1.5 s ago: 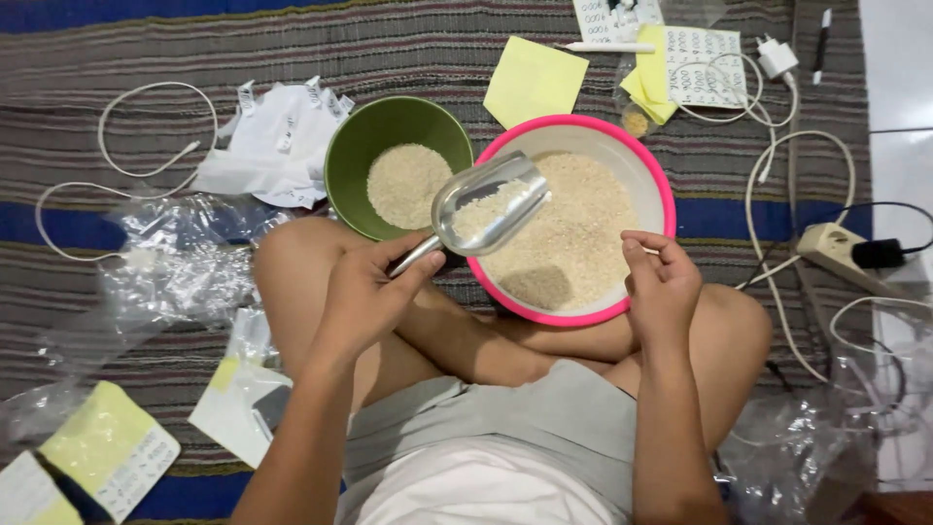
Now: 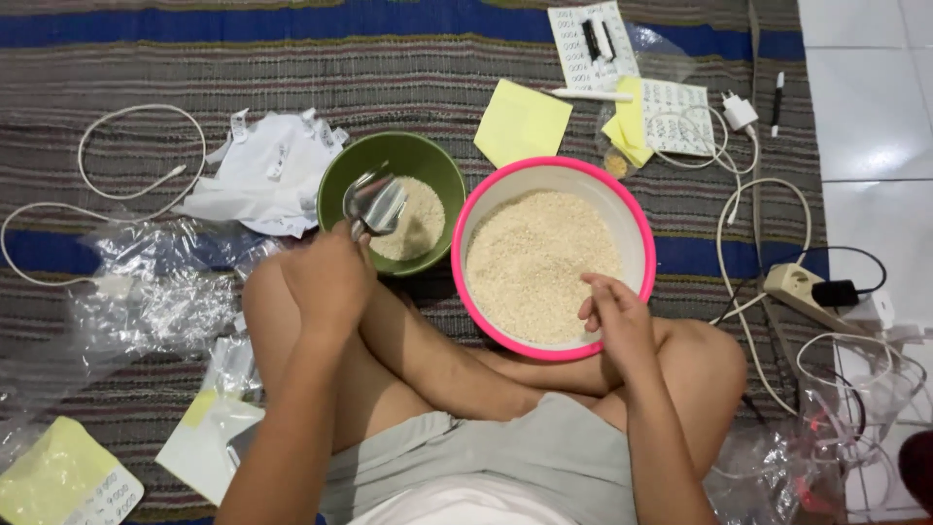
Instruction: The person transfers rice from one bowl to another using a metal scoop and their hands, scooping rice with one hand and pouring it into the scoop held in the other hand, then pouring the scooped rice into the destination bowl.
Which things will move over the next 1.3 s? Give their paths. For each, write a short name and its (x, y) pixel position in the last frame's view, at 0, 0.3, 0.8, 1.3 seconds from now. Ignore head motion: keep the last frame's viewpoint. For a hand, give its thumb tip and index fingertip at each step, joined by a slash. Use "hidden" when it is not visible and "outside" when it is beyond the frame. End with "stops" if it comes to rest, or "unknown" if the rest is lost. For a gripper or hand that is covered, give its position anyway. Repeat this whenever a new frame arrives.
metal scoop: (375, 204) (430, 198) (528, 226) (536, 271)
left hand: (363, 242)/(349, 244) (408, 246)/(391, 240) (493, 260)/(483, 247) (504, 297)/(501, 283)
right hand: (597, 285)/(584, 278) (532, 277)/(540, 255) (530, 298)/(533, 277) (587, 269)/(573, 265)

